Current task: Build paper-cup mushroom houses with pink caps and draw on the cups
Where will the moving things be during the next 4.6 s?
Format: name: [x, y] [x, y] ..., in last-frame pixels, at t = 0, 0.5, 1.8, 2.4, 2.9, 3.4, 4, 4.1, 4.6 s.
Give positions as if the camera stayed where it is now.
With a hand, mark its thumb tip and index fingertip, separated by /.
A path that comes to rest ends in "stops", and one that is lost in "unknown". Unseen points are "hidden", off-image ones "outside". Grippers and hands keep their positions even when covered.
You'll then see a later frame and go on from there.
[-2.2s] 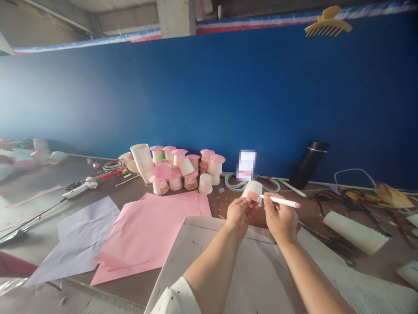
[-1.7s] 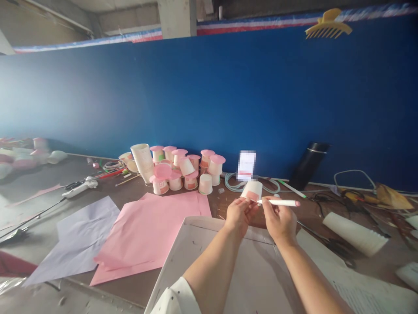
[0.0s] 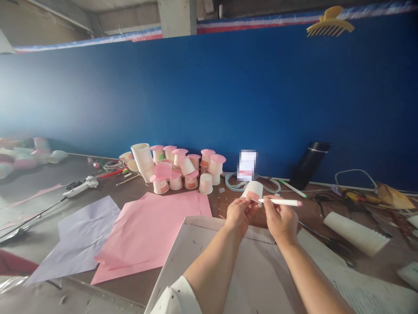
white marker with a pink end: [281, 201] [281, 202] [279, 203] [279, 203] [278, 204] [275, 205] [268, 205] stops
left hand: [250, 197]/[251, 200] [250, 197]/[250, 201] [249, 197]/[249, 200] [249, 197]/[249, 199] [246, 196]/[248, 196] [240, 192]/[247, 194] [233, 190]/[244, 194] [233, 189]/[245, 194] [242, 191]/[245, 195]
right hand: [265, 197]/[264, 200] [265, 196]/[264, 199] [264, 197]/[263, 201] [263, 198]/[263, 202] [262, 199]/[261, 200] [259, 200]/[258, 201] [252, 202]/[252, 204] stops

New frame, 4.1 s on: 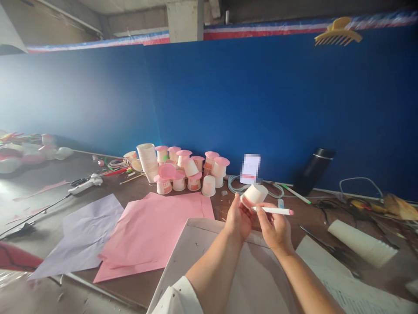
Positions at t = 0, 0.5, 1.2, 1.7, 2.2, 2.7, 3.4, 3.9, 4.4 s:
white marker with a pink end: [273, 210] [274, 210] [284, 212] [280, 213] [278, 211] [281, 209] [284, 210] [279, 210] [279, 210]
left hand: [237, 193]/[249, 197] [246, 194]/[249, 199] [243, 196]/[245, 196] [237, 192]/[250, 194] [260, 206]/[254, 201] [274, 215]/[268, 214] [258, 200]/[255, 206] stops
right hand: [257, 206]/[256, 208] [258, 207]/[257, 209] [268, 203]/[267, 202] [266, 203]/[266, 197] [266, 202]/[266, 194] [269, 201]/[269, 193] [267, 203]/[266, 201] [264, 204]/[263, 204] [264, 204]/[263, 204]

